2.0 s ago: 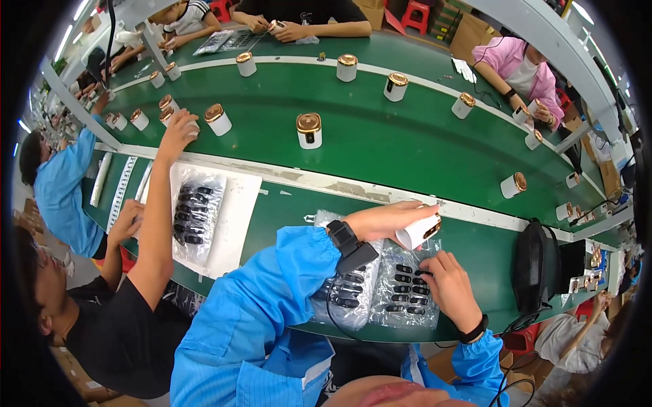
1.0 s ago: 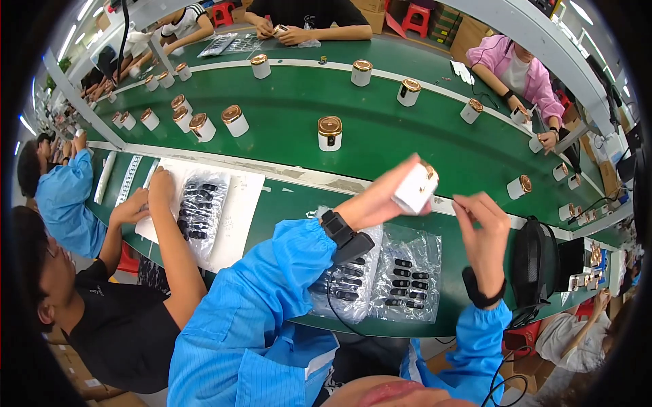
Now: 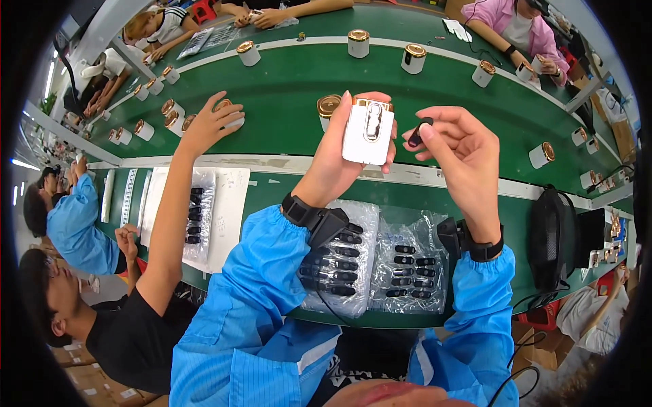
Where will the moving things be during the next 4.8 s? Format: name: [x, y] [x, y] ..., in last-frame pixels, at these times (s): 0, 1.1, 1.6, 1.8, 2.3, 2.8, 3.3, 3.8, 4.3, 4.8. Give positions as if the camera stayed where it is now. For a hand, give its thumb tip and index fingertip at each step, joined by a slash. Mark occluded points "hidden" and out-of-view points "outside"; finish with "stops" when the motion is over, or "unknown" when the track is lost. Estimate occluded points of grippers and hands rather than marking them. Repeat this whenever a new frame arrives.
white device with gold cap: [368, 130] [386, 143] [386, 147] [387, 148] [390, 152] [393, 155] [408, 144] [411, 151] [480, 132] [505, 137]
black oval cover panel: [420, 132] [412, 138] [401, 142] [398, 143] [398, 146] [400, 151] [411, 152] [420, 152] [482, 139] hidden
left hand: [342, 93]/[392, 100] [367, 101]/[410, 112] [375, 106]/[413, 117] [376, 107]/[416, 119] [382, 110]/[416, 122] [385, 112]/[418, 116] [411, 130]/[414, 112] [420, 159]/[413, 113] [417, 233]/[422, 199] [419, 231]/[422, 209]
right hand: [423, 130]/[419, 113] [418, 134]/[412, 121] [413, 139]/[406, 125] [410, 141]/[403, 127] [408, 140]/[402, 125] [412, 142]/[409, 126] [422, 131]/[409, 113] [428, 136]/[415, 117] [482, 137]/[480, 110] [487, 120]/[486, 95]

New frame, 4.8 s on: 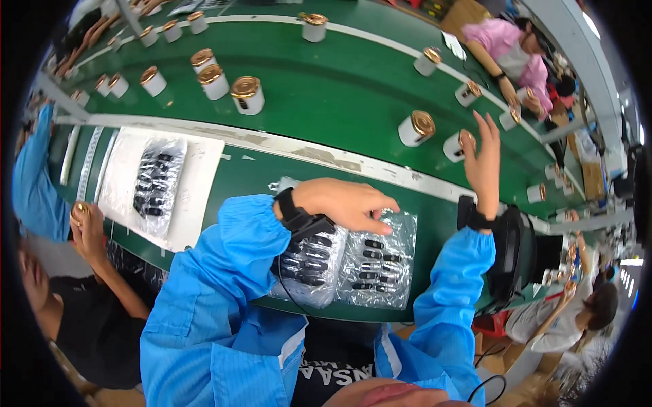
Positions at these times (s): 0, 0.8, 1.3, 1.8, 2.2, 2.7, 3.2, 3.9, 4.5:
left hand: [391, 232]/[394, 210] [431, 194]/[402, 182] [430, 201]/[408, 207] [418, 216]/[404, 205] [405, 207]/[386, 207] [406, 207]/[390, 196] [412, 184]/[393, 178] [411, 186]/[404, 178] outside/[307, 30]
right hand: [470, 138]/[476, 116] [416, 165]/[409, 138] [409, 186]/[395, 152] [410, 197]/[397, 153] [400, 200]/[388, 156] [392, 190]/[375, 139] [383, 181]/[361, 129] [386, 159]/[376, 120] [336, 56]/[326, 46]

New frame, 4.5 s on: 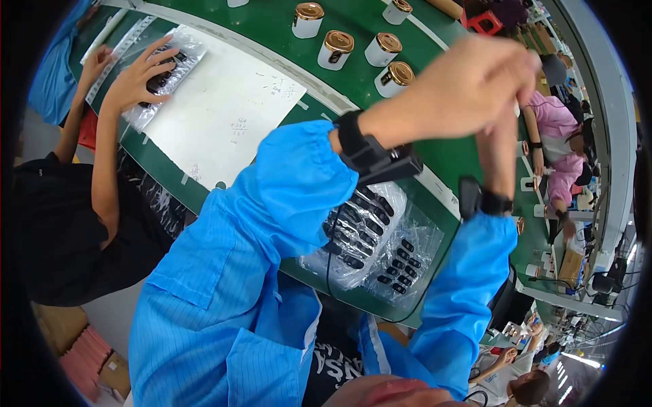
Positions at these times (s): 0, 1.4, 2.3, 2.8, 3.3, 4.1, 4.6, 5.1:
white device with gold cap: [394, 79] [437, 225] [481, 198] [480, 140] [469, 165] [472, 166] [476, 174] [476, 176]
black oval cover panel: hidden [411, 262] [455, 216] [487, 177] [521, 192] [519, 206] [512, 193] [509, 194]
left hand: [536, 76]/[524, 106] [474, 223]/[454, 228] [504, 167]/[502, 200] [497, 81]/[519, 122] [503, 127]/[507, 161] [504, 130]/[511, 162] [510, 139]/[513, 170] [511, 143]/[512, 172]
right hand: [487, 104]/[472, 82] [413, 267]/[417, 259] [486, 239]/[491, 234] [504, 171]/[515, 155] [528, 195]/[532, 179] [527, 207]/[534, 192] [517, 199]/[524, 186] [515, 197]/[522, 185]

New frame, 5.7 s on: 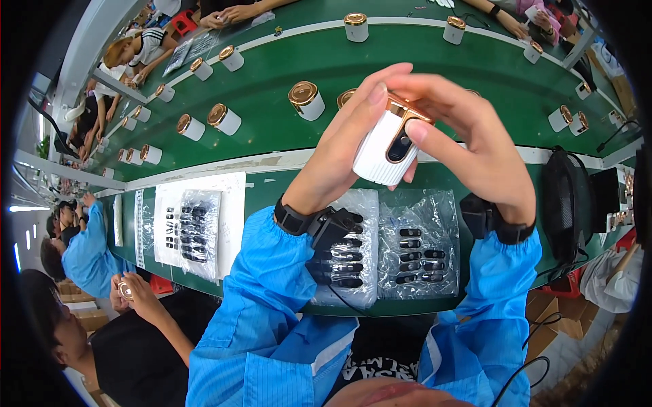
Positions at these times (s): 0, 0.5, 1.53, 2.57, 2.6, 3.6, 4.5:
white device with gold cap: [390, 141] [400, 115] [446, 91] [463, 102] [463, 102] [463, 102] hidden
white device with gold cap: [307, 100] [307, 100] [307, 100] [411, 181] [410, 183] [391, 136] [349, 123]
black oval cover panel: [402, 142] [417, 119] hidden hidden hidden hidden hidden
black oval cover panel: [411, 232] [411, 232] [411, 232] [406, 230] [406, 230] [463, 147] [427, 94]
left hand: [380, 84]/[412, 75] [411, 122]/[398, 79] [309, 61]/[314, 45] [429, 147]/[438, 158] [430, 150]/[438, 160] [386, 89]/[431, 107] [312, 65]/[386, 66]
right hand: [412, 116]/[398, 76] [418, 97]/[402, 73] [436, 84]/[428, 52] [420, 234]/[420, 224] [419, 235]/[419, 225] [462, 156]/[461, 145] [424, 89]/[420, 51]

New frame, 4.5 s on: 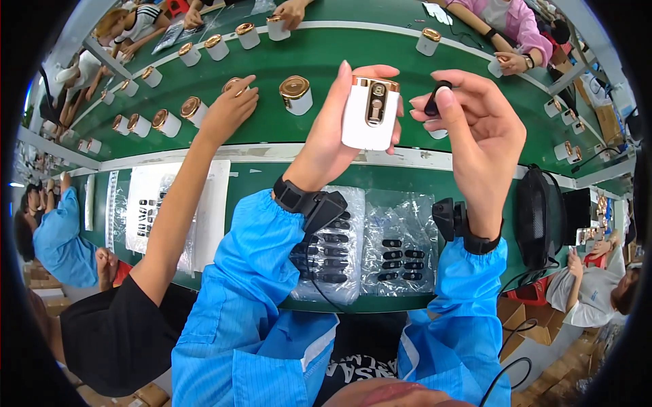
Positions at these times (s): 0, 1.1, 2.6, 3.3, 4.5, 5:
white device with gold cap: [370, 113] [381, 123] [425, 105] [454, 120] stops
white device with gold cap: [295, 95] [295, 95] [295, 95] [363, 110] [420, 205] [434, 192]
black oval cover panel: [437, 100] [391, 116] hidden hidden hidden hidden
black oval cover panel: [415, 253] [415, 253] [415, 253] [415, 253] [415, 252] [459, 187]
left hand: [335, 60]/[397, 74] [359, 69]/[410, 85] [391, 164]/[388, 124] [369, 82]/[362, 86] [433, 177]/[425, 185] [422, 125]/[442, 152]
right hand: [433, 96]/[434, 65] [401, 115]/[399, 98] [421, 113]/[417, 85] [378, 108]/[355, 82] [418, 258]/[420, 250] [452, 197]/[453, 189]

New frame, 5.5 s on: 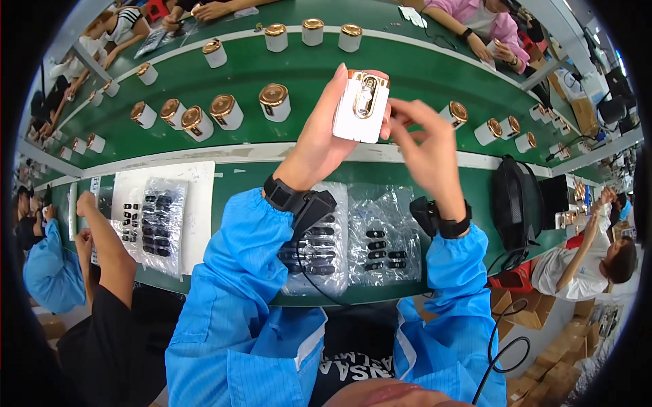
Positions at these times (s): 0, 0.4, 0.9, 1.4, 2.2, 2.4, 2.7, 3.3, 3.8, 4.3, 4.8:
white device with gold cap: [361, 106] [368, 113] [371, 120] [372, 122] [374, 125] [374, 126] [374, 130] [386, 117] [392, 127] [397, 123] [430, 98]
black oval cover panel: [426, 145] [408, 106] [398, 119] [389, 123] [382, 121] [383, 121] [384, 124] [403, 114] [405, 117] [407, 120] [430, 103]
left hand: [336, 65]/[390, 80] [344, 70]/[393, 85] [347, 72]/[397, 89] [350, 73]/[401, 91] unknown
right hand: [396, 118]/[392, 102] [421, 101]/[414, 84] [410, 114]/[406, 99] [404, 119]/[398, 103] [398, 121]/[394, 104] [399, 121]/[395, 105] [399, 121]/[395, 104] [408, 106]/[396, 86] [408, 111]/[399, 91] [412, 105]/[401, 91] [431, 97]/[433, 77]

